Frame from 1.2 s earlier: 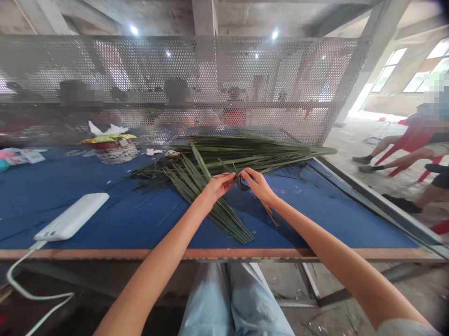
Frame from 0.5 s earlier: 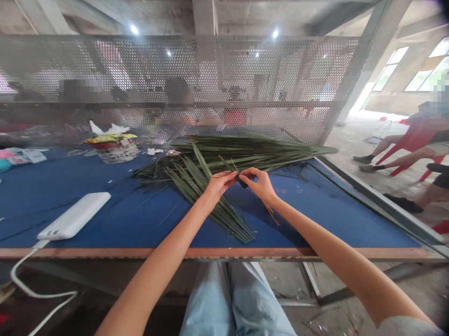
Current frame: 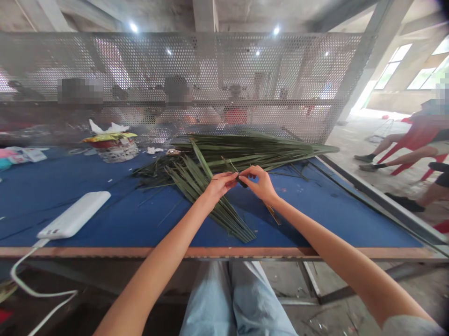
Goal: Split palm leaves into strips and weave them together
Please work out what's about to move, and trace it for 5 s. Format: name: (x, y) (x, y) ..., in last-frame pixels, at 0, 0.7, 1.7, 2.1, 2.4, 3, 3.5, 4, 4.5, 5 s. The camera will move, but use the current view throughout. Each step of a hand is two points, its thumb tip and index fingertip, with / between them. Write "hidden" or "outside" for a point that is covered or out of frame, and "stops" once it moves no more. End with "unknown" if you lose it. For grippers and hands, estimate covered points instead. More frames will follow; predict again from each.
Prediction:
folded green palm leaf strip: (240, 179) (240, 179) (241, 177) (238, 173) (237, 173) (242, 167) (238, 167) (237, 170) stops
left hand: (240, 174)/(235, 174) (238, 172)/(234, 173) (236, 170)/(234, 170) (230, 166)/(228, 166) (230, 165)/(228, 164) (242, 175)/(236, 178) (228, 167)/(234, 162) (232, 170)/(235, 171) (231, 167)/(232, 168) (226, 165)/(228, 158)
right hand: (241, 177)/(239, 177) (241, 176)/(240, 176) (240, 174)/(240, 174) (244, 168)/(242, 173) (241, 171)/(239, 173) (246, 168)/(245, 168) (245, 172)/(244, 169) (242, 174)/(241, 172) (254, 160)/(240, 170) (240, 171)/(239, 181)

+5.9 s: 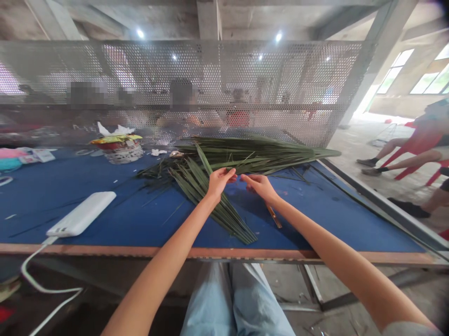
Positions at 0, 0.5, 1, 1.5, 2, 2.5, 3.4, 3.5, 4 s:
folded green palm leaf strip: (238, 174) (242, 172) (242, 176) (241, 184) stops
left hand: (237, 168)/(235, 174) (240, 171)/(235, 178) (241, 177)/(239, 173) (239, 185)/(241, 186) (242, 186)/(244, 187) (243, 186)/(244, 189) (240, 187)/(243, 189) (240, 186)/(243, 189) (236, 178)/(239, 179)
right hand: (242, 176)/(242, 186) (252, 171)/(248, 170) (249, 174)/(247, 174) (247, 182)/(245, 183) (247, 186)/(246, 186) (246, 188)/(246, 189) (244, 185)/(245, 187) stops

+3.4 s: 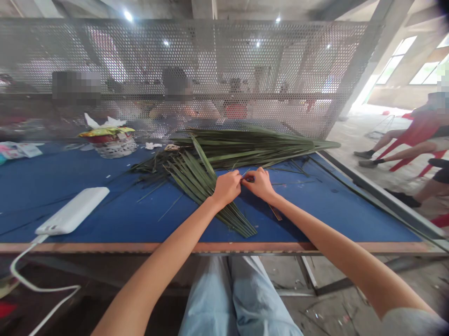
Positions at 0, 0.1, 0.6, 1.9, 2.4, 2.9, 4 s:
folded green palm leaf strip: (241, 180) (241, 180) (239, 180) (226, 164) (215, 160) (235, 161) (247, 170)
left hand: (238, 180)/(241, 183) (238, 180)/(241, 183) (234, 172)/(237, 172) (220, 161)/(215, 159) (205, 159)/(201, 160) (219, 162)/(218, 163) (234, 165)/(233, 165)
right hand: (242, 179)/(242, 181) (241, 178)/(242, 180) (243, 177)/(244, 181) (249, 172)/(252, 176) (260, 160)/(259, 155) (254, 159)/(250, 157) (256, 157)/(253, 159)

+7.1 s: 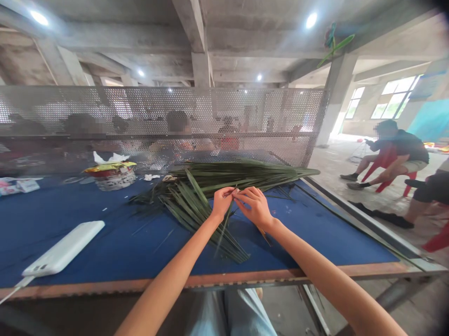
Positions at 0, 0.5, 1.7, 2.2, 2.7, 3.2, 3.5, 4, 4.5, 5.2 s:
slim orange craft knife: (264, 234) (264, 234) (260, 195) (261, 188) (255, 190) (256, 188) (250, 191) stops
right hand: (237, 200)/(231, 196) (252, 181)/(249, 184) (252, 190)/(254, 195) (250, 186)/(245, 189) (240, 199)/(254, 195) (254, 182)/(252, 193) (248, 191)/(248, 192) (247, 191)/(249, 193) stops

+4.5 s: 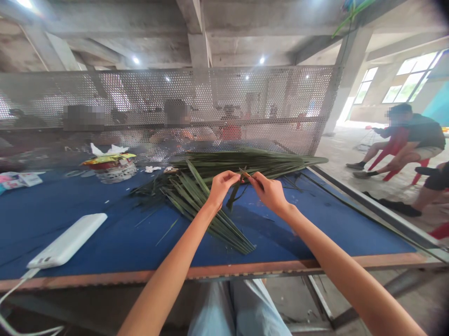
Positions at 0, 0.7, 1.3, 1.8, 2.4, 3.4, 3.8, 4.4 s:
folded green palm leaf strip: (238, 184) (239, 178) (238, 177) (238, 178) (229, 207) hidden hidden hidden
slim orange craft knife: (251, 179) (251, 180) (251, 181) (254, 181) (266, 187) (250, 192) (270, 196) (270, 196)
left hand: (242, 176)/(241, 179) (243, 177)/(243, 180) (242, 176)/(241, 180) (240, 178)/(240, 184) (229, 178)/(231, 181) (210, 172)/(217, 174) (221, 177)/(225, 180) (224, 178)/(226, 183)
right hand: (251, 179)/(252, 184) (249, 180)/(251, 185) (249, 181)/(250, 186) (253, 178)/(256, 182) (264, 189)/(265, 190) (249, 191)/(245, 190) (281, 172)/(275, 170) (311, 175)/(311, 174)

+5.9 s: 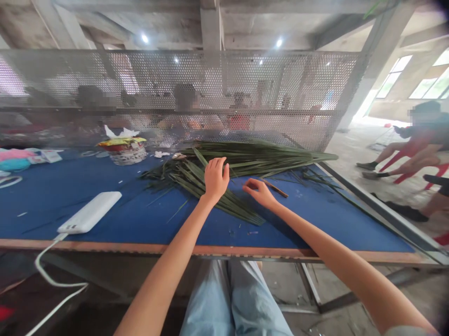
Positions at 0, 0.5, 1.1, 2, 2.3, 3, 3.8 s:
slim orange craft knife: (276, 189) (269, 183) (260, 189) (267, 182) (267, 185) (265, 185) (265, 192)
fan-shaped cut palm frond: (214, 191) (215, 191) (216, 191) (219, 198) stops
left hand: (226, 166)/(227, 160) (249, 208)/(240, 208) (247, 220)/(245, 203) (197, 200)/(202, 204) (168, 161)/(167, 162) (234, 204)/(237, 201) (238, 214)/(239, 200)
right hand: (244, 188)/(244, 190) (265, 187)/(269, 185) (262, 190)/(257, 189) (266, 181)/(255, 185) (262, 183)/(256, 189) (260, 186)/(255, 194) (256, 195)/(257, 201)

